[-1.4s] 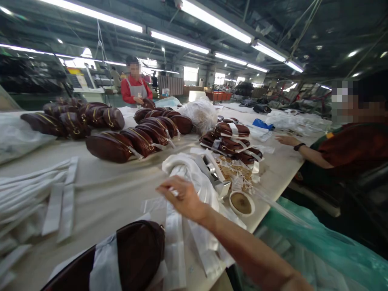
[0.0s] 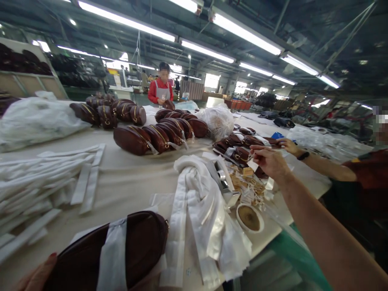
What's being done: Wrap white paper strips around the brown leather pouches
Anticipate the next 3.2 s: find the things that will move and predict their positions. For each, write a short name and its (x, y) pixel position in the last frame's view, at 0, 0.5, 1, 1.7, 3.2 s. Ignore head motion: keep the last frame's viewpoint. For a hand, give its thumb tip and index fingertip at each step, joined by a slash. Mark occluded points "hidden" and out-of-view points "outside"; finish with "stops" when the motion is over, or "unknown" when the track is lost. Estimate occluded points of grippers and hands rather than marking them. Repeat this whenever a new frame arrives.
brown leather pouch: hidden hidden hidden (91, 275) (85, 282)
small hang tag with string: (253, 164) (148, 220) hidden hidden hidden
right hand: (255, 152)/(252, 149) (167, 172)/(169, 169) (66, 219)/(78, 209) (33, 260)/(39, 264) (27, 276)/(20, 288)

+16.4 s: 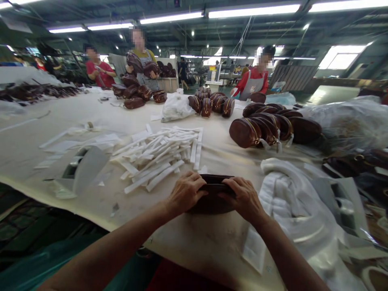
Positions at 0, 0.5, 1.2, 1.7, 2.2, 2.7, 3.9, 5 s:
narrow folded white strip: hidden (199, 158) (199, 158) (199, 158) (199, 158) (201, 168) (216, 175) (224, 181)
left hand: (206, 192)/(206, 187) (212, 193)/(206, 191) (204, 186)/(207, 177) (212, 190)/(208, 180) (214, 190)/(214, 177) (208, 186)/(211, 180) (211, 186)/(212, 179) (218, 186)/(218, 177)
right hand: (220, 191)/(221, 183) (224, 178)/(224, 171) (220, 193)/(216, 183) (218, 190)/(219, 182) (209, 163)/(205, 160) (211, 169)/(210, 170) (223, 186)/(219, 176) unknown

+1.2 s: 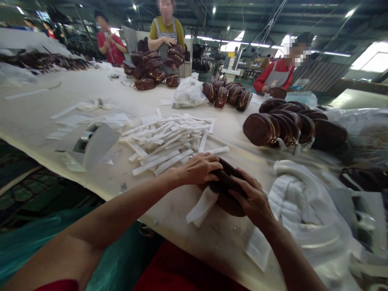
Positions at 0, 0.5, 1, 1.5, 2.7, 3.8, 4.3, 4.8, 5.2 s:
narrow folded white strip: (215, 151) (215, 151) (215, 151) (212, 159) (235, 169) (242, 176) (237, 177) (233, 175) (239, 176)
left hand: (217, 179)/(220, 170) (225, 183)/(221, 173) (227, 183)/(229, 171) (223, 179)/(225, 173) (225, 180)/(227, 172) (231, 181)/(233, 171) (231, 185)/(234, 168) (230, 183)/(235, 172) (232, 183)/(235, 172)
right hand: (233, 188)/(230, 177) (231, 184)/(232, 176) (220, 156)/(216, 152) (221, 162)/(219, 163) (239, 181)/(235, 170) unknown

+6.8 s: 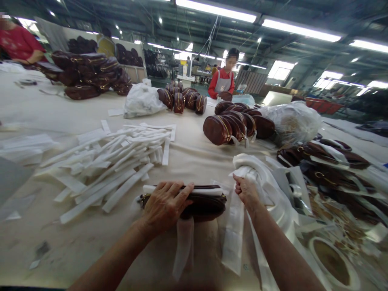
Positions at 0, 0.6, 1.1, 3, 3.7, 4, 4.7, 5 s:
brown leather pouch: (185, 203) (198, 235) (192, 247) (185, 220) (187, 221) (185, 222) (184, 223) (179, 224)
wide white paper strip: (235, 222) (217, 185) (183, 202) (188, 216) (190, 215) (189, 217) (188, 225) (189, 226)
left hand: (191, 198)/(194, 185) (187, 218)/(191, 191) (187, 232)/(195, 211) (186, 198)/(189, 190) (186, 197)/(184, 192) (189, 180)/(186, 184) (173, 195)/(174, 190) (177, 262)/(190, 235)
right hand: (232, 172)/(238, 180) (206, 187)/(201, 186) (199, 205)/(195, 210) (204, 284)/outside (179, 189)/(186, 185) (179, 199)/(184, 200) (184, 208)/(184, 206) (184, 208)/(185, 207)

